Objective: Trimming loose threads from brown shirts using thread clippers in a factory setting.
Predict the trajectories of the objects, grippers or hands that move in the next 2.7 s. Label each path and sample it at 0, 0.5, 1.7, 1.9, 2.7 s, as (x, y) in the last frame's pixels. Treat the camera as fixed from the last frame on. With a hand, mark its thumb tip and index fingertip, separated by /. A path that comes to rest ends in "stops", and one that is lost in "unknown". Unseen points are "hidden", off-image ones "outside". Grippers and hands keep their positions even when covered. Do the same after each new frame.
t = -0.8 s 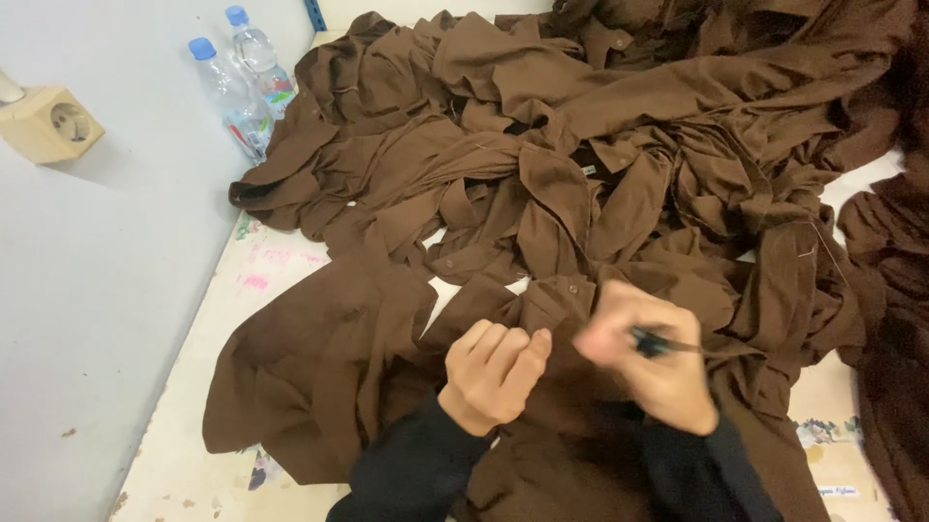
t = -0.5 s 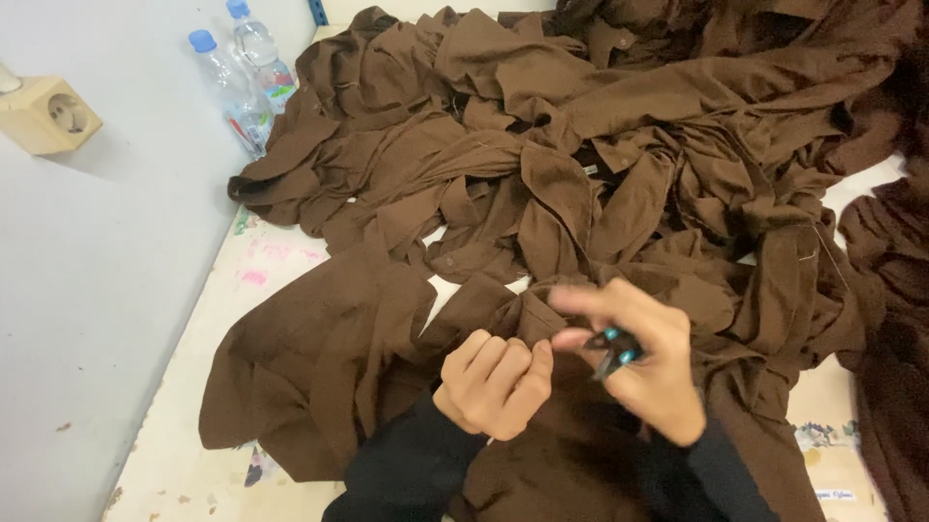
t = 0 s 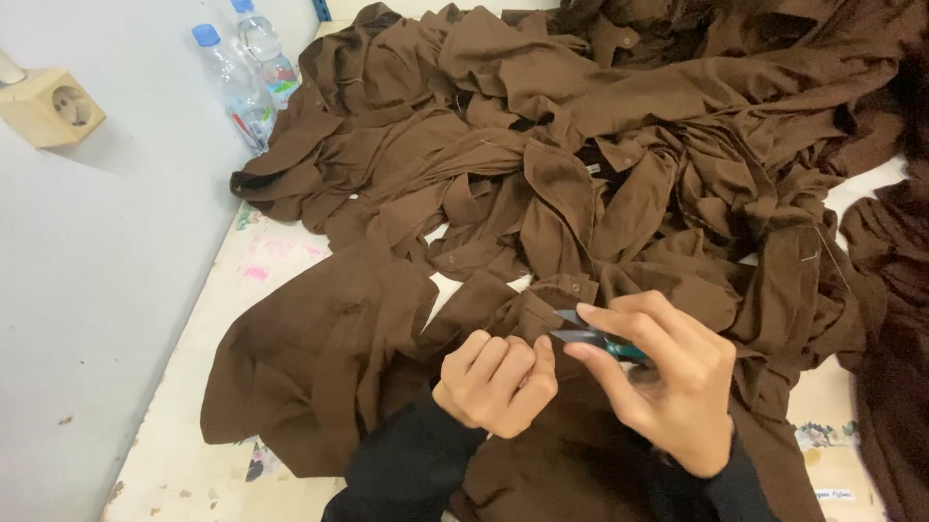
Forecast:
teal and black thread clippers: (602, 338) (623, 334) hidden hidden hidden
brown shirt: (559, 421) (560, 423) (531, 405) (541, 428) (541, 315)
left hand: (547, 339)/(530, 378) (553, 342)/(537, 369) (230, 358)/(221, 352) (179, 362)/(163, 341) (232, 404)/(242, 392)

